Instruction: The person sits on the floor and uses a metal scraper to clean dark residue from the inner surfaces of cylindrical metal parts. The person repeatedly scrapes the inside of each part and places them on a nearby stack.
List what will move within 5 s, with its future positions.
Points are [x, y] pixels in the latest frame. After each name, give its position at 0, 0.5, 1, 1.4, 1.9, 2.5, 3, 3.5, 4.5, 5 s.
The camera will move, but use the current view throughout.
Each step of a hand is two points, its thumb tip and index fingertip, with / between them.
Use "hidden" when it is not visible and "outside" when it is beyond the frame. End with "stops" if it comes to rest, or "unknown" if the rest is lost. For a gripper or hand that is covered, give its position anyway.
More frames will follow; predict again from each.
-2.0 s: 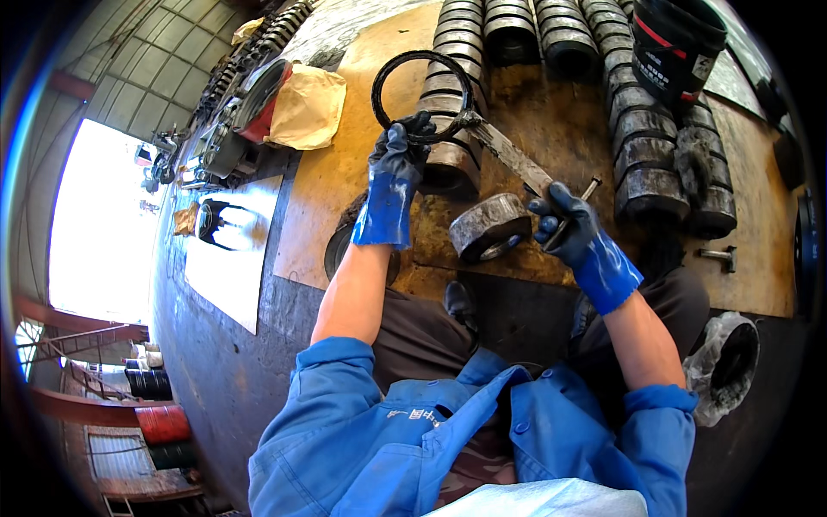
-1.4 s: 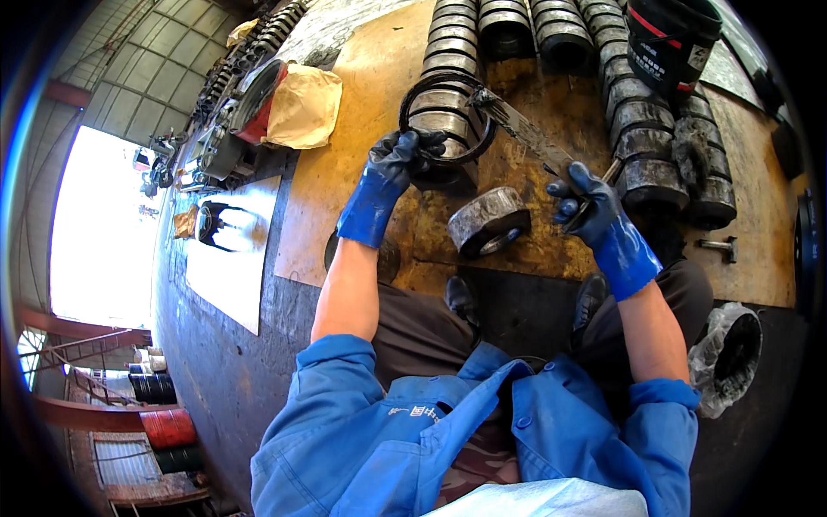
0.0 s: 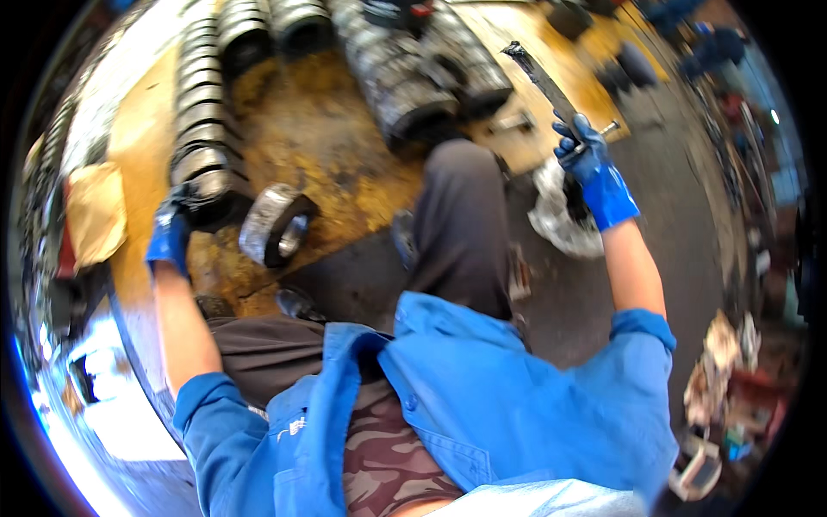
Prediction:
black metal ring: [202, 187] [194, 186] [195, 185] [192, 181] [172, 156] [126, 142] [126, 155] [154, 172] [216, 180] [206, 146]
long flat metal scraper with bolt cross handle: [549, 90] [577, 215] [570, 248] [593, 236] [581, 261] [233, 101] [197, 162] [214, 157] [275, 125] [283, 151]
left hand: [194, 191]/[194, 183] [176, 199]/[184, 191] [176, 203]/[185, 192] [177, 196]/[184, 189] [162, 178]/[172, 168] [145, 174]/[143, 154] [147, 166]/[156, 137] [147, 190]/[167, 179] [189, 191]/[190, 181] [197, 189]/[196, 181]
right hand: [581, 119]/[569, 121] [574, 232]/[578, 229] [567, 279]/[570, 266] [596, 253]/[585, 246] [587, 273]/[583, 263] [281, 105]/[265, 122] [245, 166]/[227, 180] [267, 144]/[251, 176] [307, 124]/[293, 151] [311, 146]/[288, 159]

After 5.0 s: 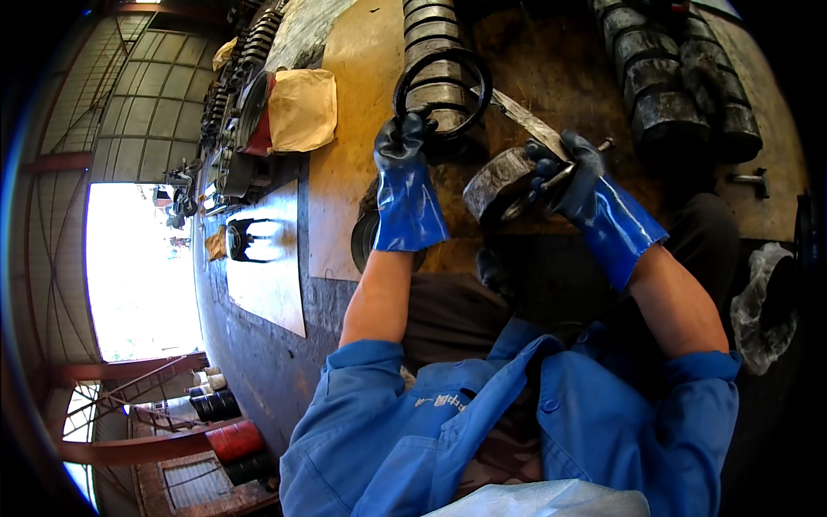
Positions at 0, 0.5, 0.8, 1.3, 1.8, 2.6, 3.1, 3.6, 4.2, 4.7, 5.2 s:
black metal ring: [443, 94] [472, 126] [453, 99] [500, 97] [515, 70] [481, 106] [467, 102] [449, 97] [439, 128] [443, 109] [425, 93]
long flat metal scraper with bolt cross handle: [532, 127] [516, 114] [530, 120] [531, 94] [536, 89] [511, 124] [508, 123] [513, 132] [511, 114] [526, 101] [521, 115]
left hand: [426, 137]/[426, 128] [440, 130]/[439, 122] [430, 130]/[431, 118] [481, 128]/[483, 124] [432, 67]/[436, 70] [488, 74]/[465, 70] [464, 76]/[442, 79] [437, 72]/[422, 92] [420, 109]/[413, 118] [424, 97]/[422, 112] [399, 93]/[413, 103]
right hand: [564, 133]/[536, 138] [576, 114]/[542, 129] [576, 120]/[554, 142] [572, 114]/[559, 115] [566, 108]/[550, 105] [526, 141]/[516, 133] [552, 160]/[537, 144] [539, 149]/[532, 148] [551, 146]/[537, 114] [555, 125]/[539, 113] [551, 128]/[545, 141]

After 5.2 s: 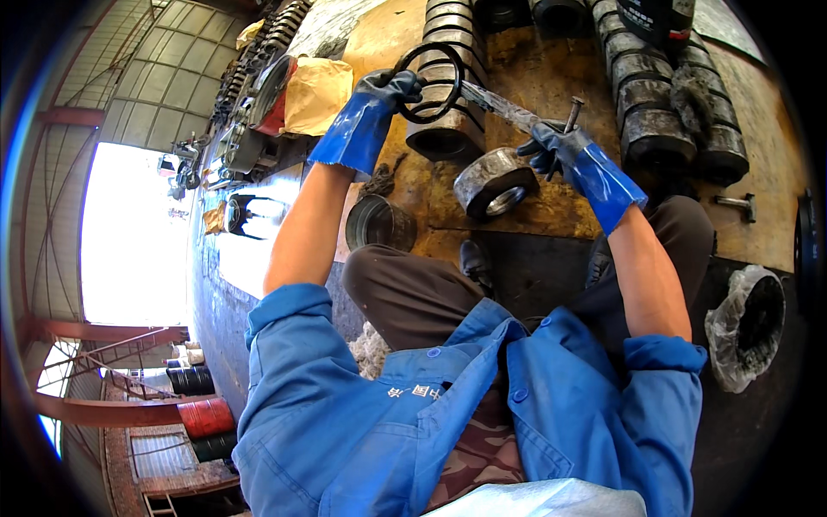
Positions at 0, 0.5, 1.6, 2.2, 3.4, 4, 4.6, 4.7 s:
black metal ring: [428, 83] [414, 64] [438, 99] [435, 93] [439, 113] [451, 120] [475, 124] [476, 126]
long flat metal scraper with bolt cross handle: [509, 112] [495, 120] [505, 103] [515, 107] [520, 103] [516, 111] [533, 110] [529, 108]
left hand: [406, 80]/[418, 91] [389, 84]/[406, 84] [423, 102]/[425, 109] [418, 103]/[426, 102] [420, 119]/[429, 120] [436, 117]/[443, 116] [458, 134]/[458, 131] [457, 135]/[458, 132]
right hand: [535, 124]/[529, 137] [523, 135]/[511, 138] [525, 138]/[520, 113] [533, 125]/[529, 120] [553, 108]/[543, 113] [542, 114]/[534, 125] [559, 116]/[550, 122] [553, 116]/[545, 123]

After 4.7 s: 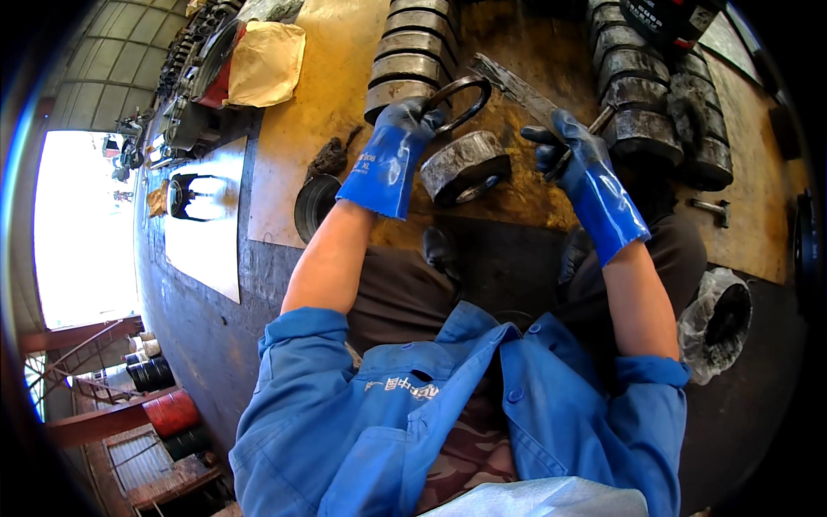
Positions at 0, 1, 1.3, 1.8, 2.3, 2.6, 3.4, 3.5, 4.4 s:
black metal ring: [455, 106] [409, 50] [424, 71] [441, 96] [447, 72] [432, 74] [434, 76] [434, 74] [439, 64]
long flat metal scraper with bolt cross handle: [527, 97] [522, 100] [530, 103] [517, 92] [768, 197] [730, 342] [675, 374] [694, 376] [758, 320]
left hand: [432, 116]/[432, 112] [382, 72]/[397, 73] [391, 83]/[401, 81] [416, 107]/[419, 100] [433, 113]/[433, 95] [403, 100]/[421, 91] [402, 88]/[413, 86] [397, 89]/[408, 87] [408, 75]/[425, 76]
right hand: [557, 111]/[542, 115] [567, 122]/[562, 119] [573, 117]/[563, 119] [570, 110]/[550, 112] [777, 228]/[760, 205] [720, 348]/[715, 345] [660, 398]/[674, 386] [677, 393]/[686, 385] [741, 353]/[737, 335]

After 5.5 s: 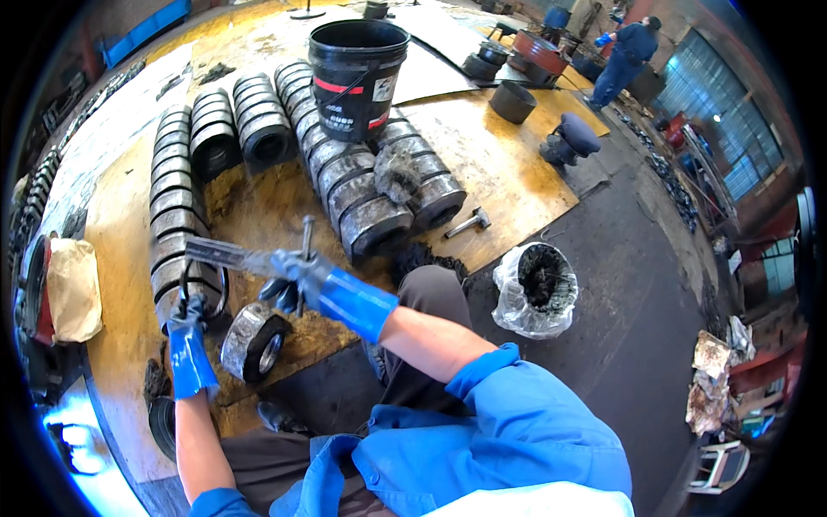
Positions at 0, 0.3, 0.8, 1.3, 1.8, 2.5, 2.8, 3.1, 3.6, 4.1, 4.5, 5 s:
black metal ring: [204, 287] [210, 251] [219, 244] [224, 252] [219, 252] [174, 272] [183, 286] [186, 280] [185, 275] [172, 231] [170, 212] [194, 235]
long flat metal scraper with bolt cross handle: [246, 260] [259, 254] [246, 243] [248, 244] [238, 278] [241, 246] [244, 248] [246, 243] [250, 250] [249, 263] [250, 262] [296, 194]
left hand: [195, 304]/[197, 299] [198, 277]/[203, 272] [209, 305]/[207, 296] [209, 198]/[192, 202] [221, 235]/[204, 238] [164, 250]/[158, 267] [171, 258]/[168, 275] [172, 255]/[173, 271] [171, 255]/[177, 271] [176, 252]/[181, 264] [176, 248]/[184, 257] [161, 232]/[181, 234]
right hand: [271, 259]/[262, 272] [290, 244]/[278, 262] [274, 238]/[261, 253] [267, 241]/[259, 247] [256, 294]/[251, 289] [272, 261]/[263, 259] [268, 262]/[263, 253] [275, 262]/[269, 256] [277, 263]/[272, 261] [279, 263]/[271, 273] [284, 258]/[274, 265] [333, 203]/[309, 215]

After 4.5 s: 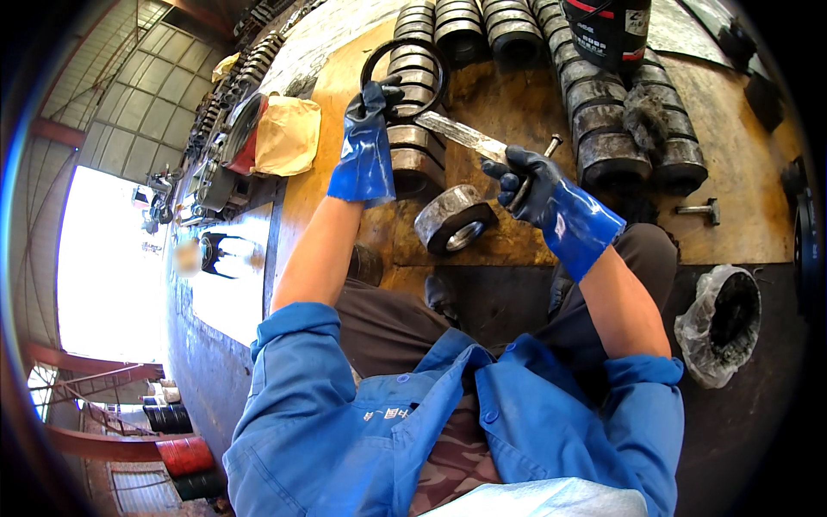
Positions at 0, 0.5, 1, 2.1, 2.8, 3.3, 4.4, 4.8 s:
black metal ring: [403, 79] [429, 106] outside hidden hidden hidden hidden hidden
long flat metal scraper with bolt cross handle: [476, 141] [537, 93] [644, 75] [593, 89] [553, 111] [526, 146] [414, 205] [418, 210]
small flat rusty scraper: hidden hidden hidden hidden hidden hidden [650, 363] [626, 268]
left hand: [404, 110]/[411, 121] [393, 96]/[415, 103] outside [381, 197]/[396, 198] [390, 216]/[404, 224] [482, 159]/[511, 161] [414, 197]/[428, 191] [416, 202]/[431, 195]
right hand: [511, 149]/[499, 152] [573, 114]/[548, 118] [664, 115]/[642, 99] [623, 113]/[602, 110] [584, 127]/[569, 134] [550, 148]/[532, 157] [639, 374]/[647, 384] [672, 369]/[680, 359]

